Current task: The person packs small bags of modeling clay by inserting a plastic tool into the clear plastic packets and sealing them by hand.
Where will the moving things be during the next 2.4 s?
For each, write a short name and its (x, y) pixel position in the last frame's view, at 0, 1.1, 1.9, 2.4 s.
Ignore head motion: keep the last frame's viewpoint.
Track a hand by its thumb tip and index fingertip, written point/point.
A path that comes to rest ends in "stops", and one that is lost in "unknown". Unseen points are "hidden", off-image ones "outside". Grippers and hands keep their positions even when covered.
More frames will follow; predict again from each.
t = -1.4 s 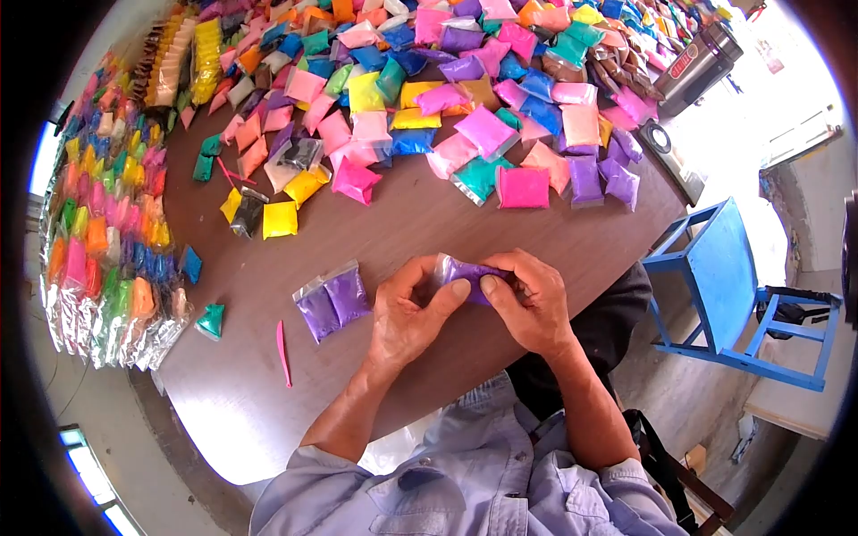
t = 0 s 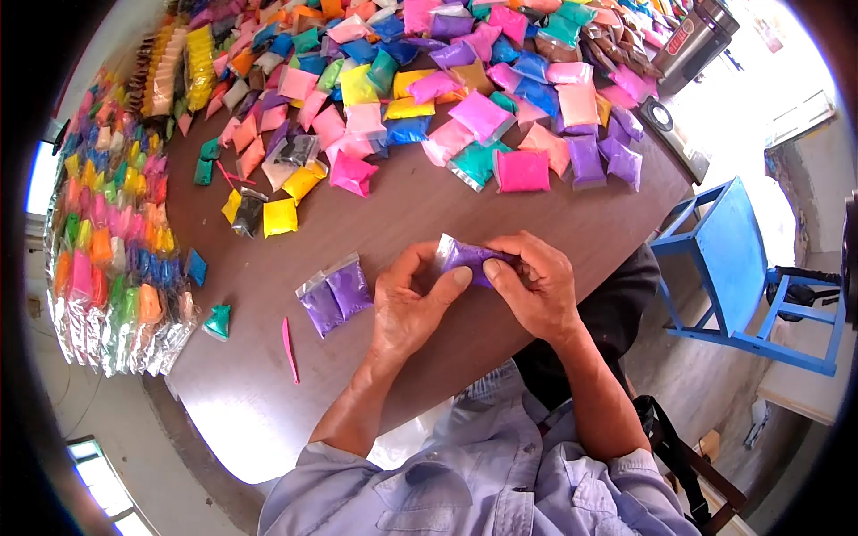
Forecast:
purple clay packet: (471, 260) (489, 282) (525, 276) (528, 272)
pink plastic tool: (290, 348) (290, 348) (384, 300) (477, 265)
left hand: (462, 265)/(454, 256) (433, 292)/(417, 277) (375, 324)/(370, 323) (470, 275)/(460, 278)
right hand: (489, 266)/(489, 248) (505, 281)/(504, 267) (537, 302)/(543, 280) (531, 303)/(536, 288)

